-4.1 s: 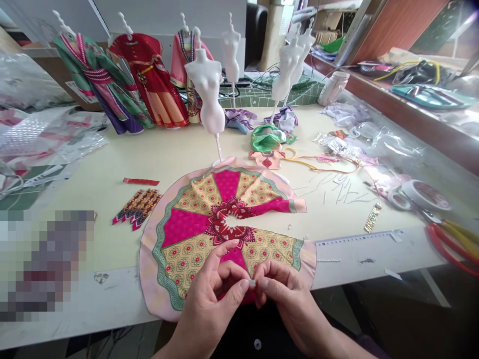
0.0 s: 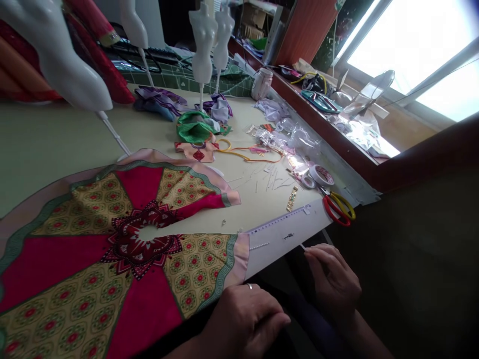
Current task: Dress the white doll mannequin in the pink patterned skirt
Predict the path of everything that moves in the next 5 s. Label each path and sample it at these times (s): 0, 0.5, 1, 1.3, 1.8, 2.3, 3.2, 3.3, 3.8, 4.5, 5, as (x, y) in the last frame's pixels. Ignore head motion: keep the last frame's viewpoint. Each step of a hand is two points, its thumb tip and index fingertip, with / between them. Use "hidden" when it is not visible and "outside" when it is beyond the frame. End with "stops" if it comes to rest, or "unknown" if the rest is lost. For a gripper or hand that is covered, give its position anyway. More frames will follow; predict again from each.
short white tape strip: (303, 246) (171, 248) (152, 236) (151, 236) (152, 236) (151, 235) (157, 236) (157, 235) (158, 236) stops
left hand: (288, 314)/(290, 325) (114, 314)/(139, 279) (139, 274)/(152, 255) (139, 274)/(150, 254) (140, 271)/(151, 254) (139, 273)/(152, 255) (138, 283)/(157, 260) (138, 281)/(157, 259) (142, 278)/(160, 256) (147, 274)/(162, 252) (146, 273)/(162, 253)
right hand: (311, 255)/(308, 253) (185, 265)/(179, 255) (159, 248)/(161, 244) (159, 248)/(157, 245) (160, 249)/(158, 245) (155, 245)/(156, 245) (157, 246)/(158, 244) (159, 248)/(159, 244) (159, 248)/(158, 244) (171, 245)/(165, 243) (181, 250)/(168, 236)

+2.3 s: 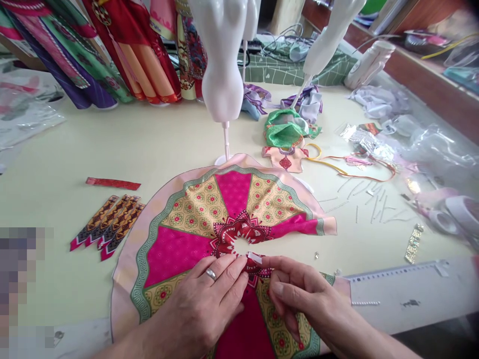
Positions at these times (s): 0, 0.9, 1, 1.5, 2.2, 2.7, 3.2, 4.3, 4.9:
left hand: (243, 296)/(251, 277) (241, 306)/(254, 283) (242, 305)/(255, 282) (244, 302)/(257, 280) (249, 299)/(258, 276) (249, 300)/(258, 277) (251, 300)/(259, 275) (256, 324)/(263, 279) (259, 325)/(265, 284)
right hand: (268, 280)/(254, 267) (268, 281)/(253, 264) (269, 282)/(254, 264) (270, 282)/(253, 264) (276, 278)/(257, 263) (286, 288)/(269, 263) (271, 279)/(263, 266) (271, 290)/(263, 270) (272, 292)/(264, 271)

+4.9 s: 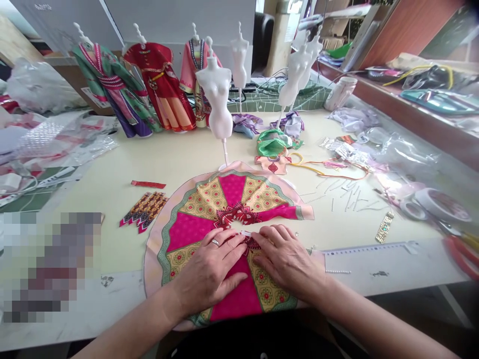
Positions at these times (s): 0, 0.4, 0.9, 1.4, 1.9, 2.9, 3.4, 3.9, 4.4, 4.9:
pink patterned doll skirt: (226, 224) (226, 224) (226, 224) (234, 232) (232, 229) (223, 233) stops
white doll mannequin: (219, 108) (219, 108) (219, 108) (219, 108) (219, 108) (218, 109) (223, 108) (228, 105) (230, 105) (232, 99)
left hand: (246, 272)/(251, 246) (229, 274)/(237, 249) (223, 291)/(232, 274) (238, 238)/(242, 235) (235, 231)/(239, 237) (219, 109)/(217, 105) (238, 114)/(225, 114) (249, 112)/(229, 110) (242, 114)/(235, 111) (239, 116)/(230, 107)
right hand: (257, 255)/(252, 241) (262, 255)/(256, 237) (279, 259)/(272, 248) (261, 241)/(260, 243) (261, 240)/(259, 242) (263, 237)/(255, 240) (263, 235)/(255, 234) stops

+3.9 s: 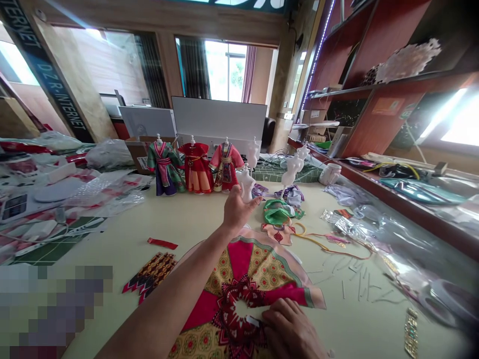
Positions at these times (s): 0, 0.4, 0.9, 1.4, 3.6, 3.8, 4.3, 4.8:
pink patterned doll skirt: (231, 310) (231, 313) (230, 314) (230, 314) (246, 308) (246, 284) stops
short white tape strip: (253, 321) (253, 323) (253, 322) (254, 322) (251, 333) stops
left hand: (262, 196)/(247, 193) (257, 197)/(251, 194) (254, 198)/(247, 190) (254, 197)/(250, 189) (233, 251)/(236, 237) (246, 199)/(243, 189) (265, 196)/(254, 191) (261, 193)/(252, 191)

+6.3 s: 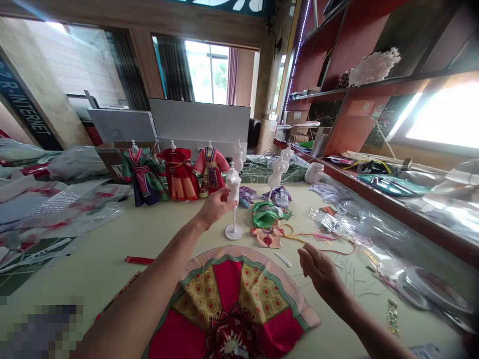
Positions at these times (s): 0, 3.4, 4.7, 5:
pink patterned doll skirt: (228, 324) outside outside outside
short white tape strip: (241, 352) (243, 354) (245, 356) outside
left hand: (239, 201)/(238, 196) outside/(240, 353) (243, 352)/(242, 348) (241, 355)/(243, 353)

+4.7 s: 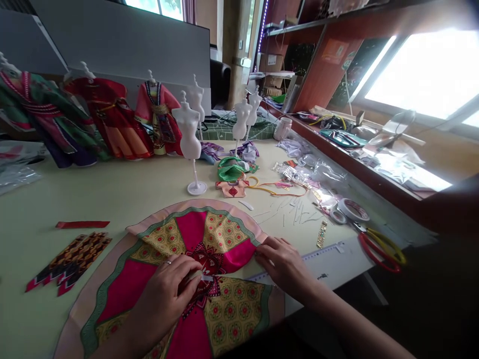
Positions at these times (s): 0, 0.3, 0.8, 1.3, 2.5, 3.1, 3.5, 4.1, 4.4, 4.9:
pink patterned doll skirt: (195, 279) (194, 284) (193, 276) (190, 274) (189, 289) (187, 289) (190, 288) (186, 287) (185, 286) (186, 282)
short white tape strip: (207, 277) (208, 278) (207, 280) hidden (203, 270) (201, 269) (201, 268) (197, 264) (196, 258) hidden
left hand: (202, 274)/(203, 272) (201, 276)/(203, 275) (197, 279)/(198, 287) (201, 278)/(202, 279) (198, 266)/(196, 279) (194, 264)/(196, 274) (195, 272)/(196, 279) (198, 268)/(200, 274) (197, 261)/(197, 271) (198, 260)/(196, 270)
right hand: (259, 254)/(256, 255) (251, 261)/(247, 264) (218, 281)/(213, 283) (211, 278)/(212, 289) (213, 273)/(209, 279) (203, 272)/(206, 276) (210, 266)/(209, 268) (207, 267)/(198, 270) (203, 263)/(197, 270) (200, 259)/(200, 265)

